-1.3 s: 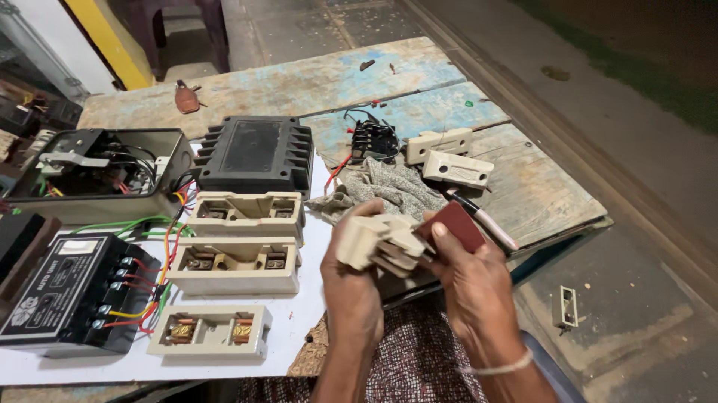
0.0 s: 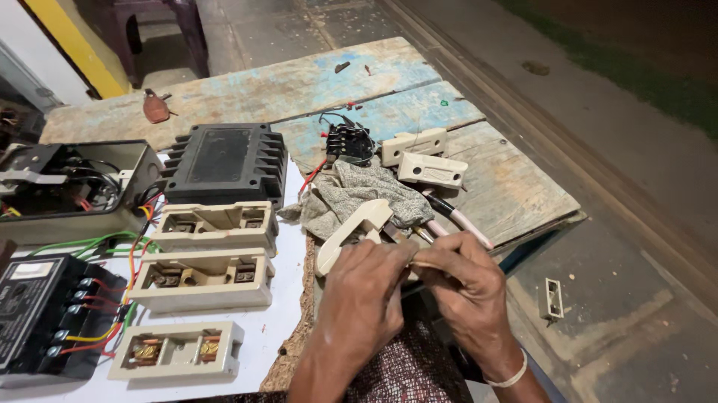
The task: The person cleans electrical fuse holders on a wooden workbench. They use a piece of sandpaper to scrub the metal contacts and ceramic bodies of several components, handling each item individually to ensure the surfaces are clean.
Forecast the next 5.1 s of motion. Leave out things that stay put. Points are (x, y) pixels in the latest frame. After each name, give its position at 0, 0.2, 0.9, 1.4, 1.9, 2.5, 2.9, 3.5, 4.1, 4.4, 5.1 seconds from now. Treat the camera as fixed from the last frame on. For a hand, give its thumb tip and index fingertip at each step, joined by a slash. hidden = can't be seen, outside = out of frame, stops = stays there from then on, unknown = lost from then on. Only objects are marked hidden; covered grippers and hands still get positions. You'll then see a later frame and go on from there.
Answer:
cream ceramic fuse carrier with metal blades: (353, 232) (353, 232) (373, 224) (379, 239) (382, 245) stops
piece of red sandpaper with tan backing: (413, 264) (408, 269) (416, 249) (419, 271) (417, 273) (417, 265) (421, 283) (423, 292) (426, 283) stops
left hand: (390, 278)/(411, 246) (389, 281)/(401, 266) (385, 259)/(360, 190) (376, 278)/(370, 212) (376, 283)/(366, 215) (379, 282)/(369, 218) (377, 283)/(370, 215) stops
right hand: (419, 272)/(414, 254) (423, 289)/(411, 270) (409, 237)/(409, 225) (397, 252)/(408, 246) (400, 253)/(414, 259) (400, 251)/(419, 257) (400, 260)/(421, 272) (399, 263)/(423, 274) (404, 262)/(422, 268) (409, 263)/(424, 268) (413, 269)/(416, 272)

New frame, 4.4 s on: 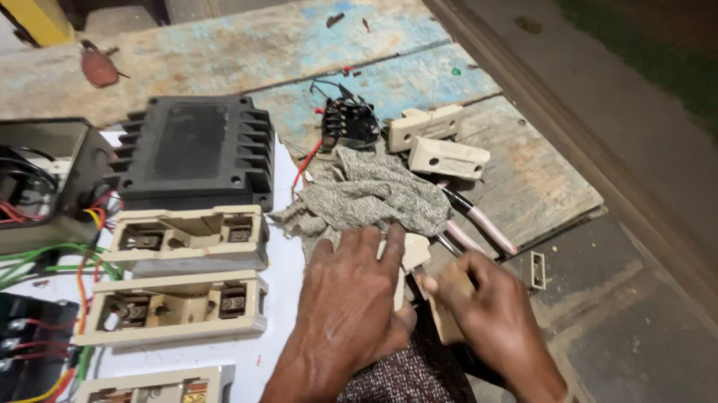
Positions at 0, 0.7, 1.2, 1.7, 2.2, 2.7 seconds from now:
piece of red sandpaper with tan backing: (451, 300) (454, 302) (442, 284) (446, 292) (458, 309) (450, 300)

